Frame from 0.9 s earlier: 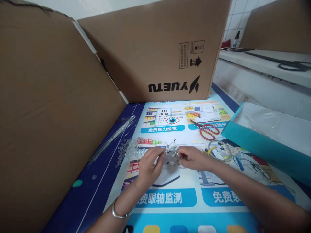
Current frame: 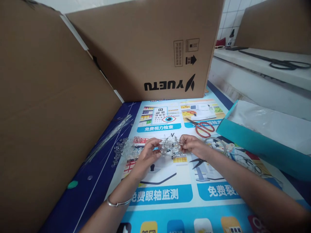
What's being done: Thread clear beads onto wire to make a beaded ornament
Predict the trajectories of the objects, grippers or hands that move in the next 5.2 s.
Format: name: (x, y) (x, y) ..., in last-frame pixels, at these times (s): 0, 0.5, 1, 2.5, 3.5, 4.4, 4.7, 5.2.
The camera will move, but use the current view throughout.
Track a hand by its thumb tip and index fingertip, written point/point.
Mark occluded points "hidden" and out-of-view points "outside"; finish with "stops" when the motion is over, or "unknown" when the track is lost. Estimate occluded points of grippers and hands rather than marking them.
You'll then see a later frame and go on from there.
left hand: (160, 153)/(161, 142) (164, 159)/(162, 149) (161, 157)/(158, 154) (162, 162)/(159, 159) (150, 149)/(147, 150) (154, 149)/(153, 151) (156, 148)/(154, 150) (156, 149)/(156, 150)
right hand: (184, 147)/(184, 145) (184, 148)/(183, 145) (185, 146)/(185, 142) (183, 148)/(178, 138) (180, 148)/(177, 145) (174, 163)/(169, 145) (173, 161)/(173, 149) (176, 160)/(172, 151)

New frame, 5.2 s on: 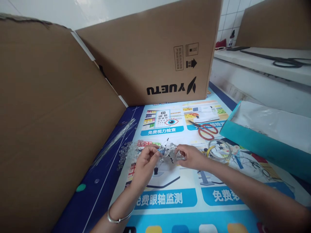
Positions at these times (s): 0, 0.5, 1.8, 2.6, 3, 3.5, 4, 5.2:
left hand: (159, 152)/(158, 154) (159, 154)/(158, 156) (166, 159)/(160, 154) (165, 156)/(159, 156) (165, 155)/(160, 155) (164, 155)/(159, 155) (156, 150)/(152, 152) (161, 152)/(159, 152)
right hand: (179, 163)/(175, 154) (184, 177)/(170, 156) (179, 173)/(169, 154) (181, 181)/(169, 153) (180, 178)/(170, 154) (179, 176)/(171, 151) (180, 168)/(172, 150) (176, 160)/(181, 147)

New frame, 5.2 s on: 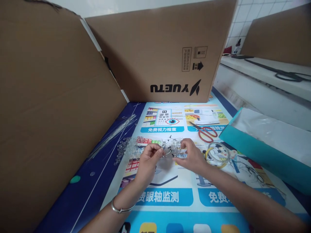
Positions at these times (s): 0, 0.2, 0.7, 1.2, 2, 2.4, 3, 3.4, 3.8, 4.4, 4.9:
clear bead and wire ornament: (172, 148) (171, 147) (171, 148) (172, 151) (173, 152) (174, 149) (176, 149) (173, 153) (172, 154) (171, 157) (172, 151)
coil of silver wire: (217, 155) (217, 155) (217, 155) (217, 155) (217, 155) (217, 155) (217, 155) (217, 149) (210, 148) stops
left hand: (162, 150)/(160, 150) (161, 149)/(159, 150) (162, 150)/(160, 150) (164, 155)/(161, 155) (165, 157)/(162, 156) (156, 148)/(155, 147) (166, 153)/(166, 148) (169, 157)/(167, 149) (169, 155)/(167, 151) (167, 155)/(165, 153) (165, 153)/(162, 149)
right hand: (176, 160)/(181, 147) (179, 156)/(181, 144) (182, 149)/(182, 138) (180, 154)/(177, 141) (182, 154)/(179, 147) (187, 147)/(185, 142) (185, 145)/(185, 143) (183, 147)/(182, 146) (182, 148)/(182, 147) (183, 151)/(183, 150) (186, 152)/(184, 147)

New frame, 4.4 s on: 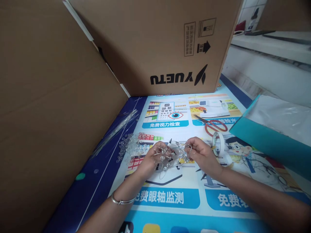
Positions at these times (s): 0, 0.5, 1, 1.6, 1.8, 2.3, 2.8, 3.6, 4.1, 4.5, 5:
clear bead and wire ornament: (174, 155) (175, 149) (178, 148) (178, 145) (178, 145) (178, 145) (177, 146) (179, 148) (180, 148) (178, 149) (174, 148)
left hand: (170, 153)/(167, 150) (167, 151)/(164, 147) (160, 151)/(159, 148) (158, 158)/(159, 131) (170, 173)/(160, 131) (166, 152)/(166, 139) (167, 156)/(162, 135) (162, 146)/(165, 142) (165, 150)/(167, 149) (173, 170)/(168, 148) (159, 148)/(162, 142)
right hand: (187, 149)/(187, 148) (191, 150)/(189, 144) (190, 147)/(190, 141) (193, 146)/(191, 139) (194, 146)/(191, 139) (194, 147)/(190, 140) (193, 146)/(191, 140) (194, 147)/(191, 143) (193, 145)/(191, 140) (192, 145)/(190, 141) (187, 145)/(188, 144)

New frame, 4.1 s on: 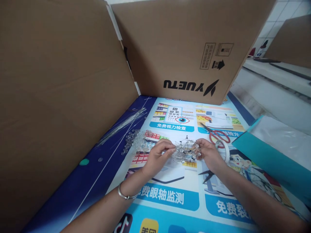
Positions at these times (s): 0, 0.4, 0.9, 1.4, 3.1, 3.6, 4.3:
clear bead and wire ornament: (187, 151) (186, 151) (183, 150) (180, 136) (188, 120) stops
coil of silver wire: (222, 151) (221, 151) (221, 154) (229, 154) hidden hidden hidden
left hand: (174, 150)/(175, 149) (181, 169)/(178, 148) (170, 147)/(172, 142) unknown
right hand: (198, 150)/(197, 145) (197, 150)/(196, 146) (194, 149)/(195, 148) (197, 141)/(198, 135) (204, 126)/(204, 121) (204, 126)/(204, 122) (201, 126)/(203, 122)

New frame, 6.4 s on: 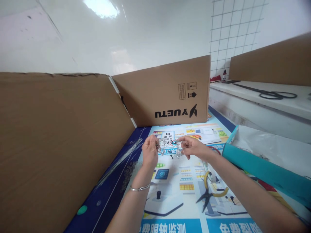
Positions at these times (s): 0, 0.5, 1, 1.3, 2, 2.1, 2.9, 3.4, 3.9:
clear bead and wire ornament: (171, 147) (176, 142) (177, 150) (177, 156) (174, 156) (174, 155) (177, 156) stops
coil of silver wire: (207, 170) (207, 166) (211, 171) (211, 172) (202, 178) stops
left hand: (153, 136)/(157, 144) (161, 138)/(165, 141) (169, 151)/(167, 147) (171, 162)/(170, 154) (163, 156)/(165, 154) (164, 156)/(166, 153) (175, 163)/(179, 149) (174, 163)/(177, 149) (176, 161)/(176, 155)
right hand: (183, 153)/(178, 142) (187, 142)/(187, 137) (187, 154)/(187, 149) (187, 158)/(187, 154) (187, 158)/(187, 158) (187, 158)/(188, 158) (188, 157)/(186, 159) (186, 157)/(183, 157) (187, 156)/(184, 156)

